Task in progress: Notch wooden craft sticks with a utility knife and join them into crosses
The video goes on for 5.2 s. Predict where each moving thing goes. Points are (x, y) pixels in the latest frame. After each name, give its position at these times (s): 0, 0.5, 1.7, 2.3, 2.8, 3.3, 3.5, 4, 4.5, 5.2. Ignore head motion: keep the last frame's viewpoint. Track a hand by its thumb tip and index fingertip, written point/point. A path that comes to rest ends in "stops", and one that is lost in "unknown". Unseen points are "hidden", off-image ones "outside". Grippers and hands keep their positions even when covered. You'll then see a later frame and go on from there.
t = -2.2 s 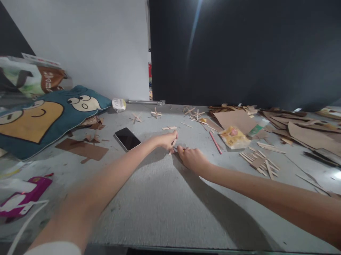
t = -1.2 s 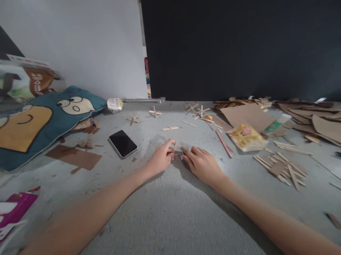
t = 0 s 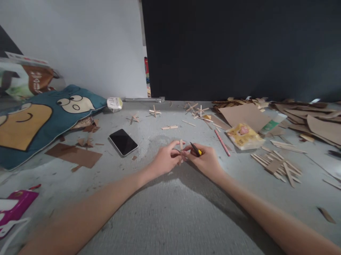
wooden craft stick: (181, 147) (180, 148) (177, 146) (176, 143) (176, 143) (176, 145) (176, 147) (175, 150) stops
yellow and black utility knife: (197, 150) (191, 153) (194, 150) (190, 149) (190, 149) (192, 147) (189, 152) (185, 152) stops
left hand: (186, 156)/(185, 147) (183, 157)/(185, 148) (186, 152)/(182, 145) (183, 149)/(179, 146) (183, 148)/(177, 146) (180, 153)/(179, 146) (178, 155)/(178, 144) (177, 156)/(179, 145) (177, 156)/(179, 145) (177, 161)/(181, 147)
right hand: (183, 151)/(184, 154) (185, 153)/(181, 153) (189, 150)/(187, 143) (192, 150)/(184, 147) (192, 150)/(183, 147) (191, 149)/(184, 145) (188, 151)/(184, 148) (186, 153)/(184, 152) (186, 153)/(184, 154) (185, 155)/(184, 157)

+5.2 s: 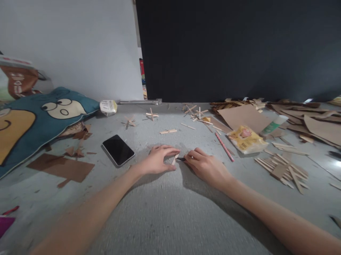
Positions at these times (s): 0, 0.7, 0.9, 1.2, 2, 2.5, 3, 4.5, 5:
wooden craft stick: (175, 159) (175, 159) (176, 160) (176, 159) (176, 159) (177, 159) (176, 159) (177, 157) (171, 149)
yellow and black utility knife: (185, 159) (185, 161) (184, 162) (184, 161) (184, 160) (186, 160) (190, 156) (197, 153) (199, 154)
left hand: (178, 169)/(182, 153) (177, 169)/(180, 152) (179, 170)/(180, 153) (179, 169)/(180, 153) (178, 169)/(180, 153) (180, 170)/(181, 154) (179, 170)/(181, 153) (179, 167)/(179, 147) (165, 154)/(171, 157)
right hand: (187, 162)/(186, 163) (189, 166)/(186, 167) (190, 167)/(187, 168) (190, 166)/(187, 169) (188, 164)/(188, 170) (185, 162)/(190, 172) (190, 157)/(191, 164) (193, 152)/(190, 157) (195, 151)/(195, 160)

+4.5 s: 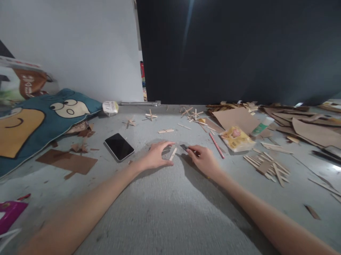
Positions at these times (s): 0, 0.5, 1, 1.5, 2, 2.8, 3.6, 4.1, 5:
wooden craft stick: (173, 154) (168, 147) (167, 152) (168, 163) (168, 159) (171, 162) stops
yellow and black utility knife: (191, 150) (193, 151) (193, 151) (193, 151) (195, 153) (183, 161) (182, 162) (181, 161) (179, 160)
left hand: (174, 163)/(176, 145) (162, 151)/(167, 154) (161, 151)/(169, 155) (167, 154)/(165, 156) (174, 165)/(171, 151) (174, 172)/(174, 160) (174, 173)/(174, 160) (175, 173)/(174, 160) (174, 172)/(168, 167)
right hand: (187, 150)/(185, 154) (189, 149)/(189, 157) (189, 149)/(190, 158) (189, 148)/(188, 157) (188, 152)/(185, 151) (184, 163)/(180, 163) (184, 164)/(180, 163) (184, 164)/(180, 164) (185, 166)/(183, 169)

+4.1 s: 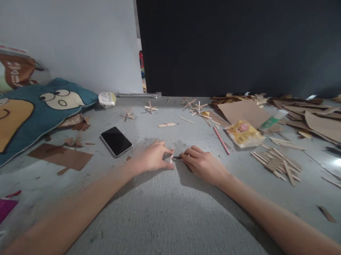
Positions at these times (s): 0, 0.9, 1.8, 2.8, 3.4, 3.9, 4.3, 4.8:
wooden craft stick: (172, 158) (172, 157) (171, 157) (172, 153) (177, 146) (176, 145) (185, 157) (181, 153)
yellow and black utility knife: (182, 157) (180, 156) (179, 158) (177, 159) (187, 156) (197, 155) (202, 163) (196, 166)
left hand: (176, 169)/(174, 155) (174, 169)/(168, 162) (172, 168)/(171, 161) (169, 160)/(164, 161) (179, 147)/(175, 160) (173, 148)/(180, 153) (178, 160)/(185, 157) (184, 153)/(185, 159)
right hand: (185, 160)/(181, 159) (186, 163)/(184, 165) (184, 162)/(183, 167) (183, 162)/(180, 163) (190, 157)/(181, 152) (196, 160)/(186, 148) (189, 158)/(193, 165) (188, 159)/(190, 167)

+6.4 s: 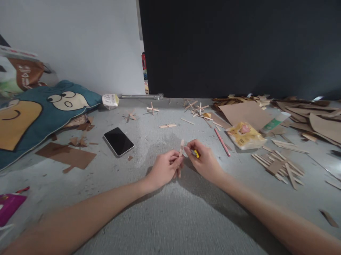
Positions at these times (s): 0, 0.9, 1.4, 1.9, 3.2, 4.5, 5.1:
wooden craft stick: (181, 152) (172, 147) (173, 146) (175, 147) (172, 143) (179, 148) (172, 144)
yellow and black utility knife: (196, 153) (191, 157) (190, 157) (189, 158) (193, 151) (197, 154) (193, 157)
left hand: (186, 156)/(183, 164) (179, 151)/(176, 146) (178, 151)/(177, 145) (178, 152)/(178, 147) (178, 147)/(174, 148) (184, 152)/(182, 160) (175, 148)/(175, 146)
right hand: (185, 149)/(188, 150) (184, 157)/(186, 166) (184, 157)/(187, 166) (186, 158)/(185, 165) (189, 151)/(182, 148) (192, 152)/(183, 148) (184, 154)/(177, 151)

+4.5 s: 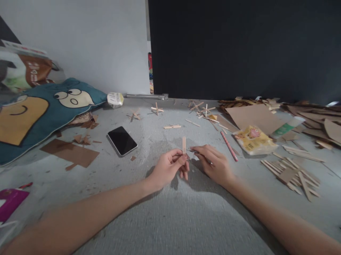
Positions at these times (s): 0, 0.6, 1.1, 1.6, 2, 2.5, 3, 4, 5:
wooden craft stick: (184, 150) (177, 146) (179, 145) (182, 146) (182, 147) (182, 148) (182, 146) (185, 149) (185, 148)
yellow and black utility knife: (204, 157) (198, 160) (198, 161) (203, 163) (206, 171) (208, 170) (206, 168) (202, 153) (193, 153)
left hand: (190, 154)/(187, 162) (180, 149)/(180, 147) (180, 153)/(180, 149) (179, 153)/(182, 150) (180, 149)/(183, 154) (180, 149)/(181, 158) (180, 147)/(179, 157) (184, 151)/(185, 154) (181, 158)/(186, 155)
right hand: (198, 154)/(189, 150) (189, 156)/(182, 153) (190, 158)/(182, 154) (190, 159)/(182, 158) (188, 158)/(184, 162) (189, 157)/(187, 164) (189, 156)/(184, 161) (187, 152)/(187, 152) (184, 152)/(183, 153)

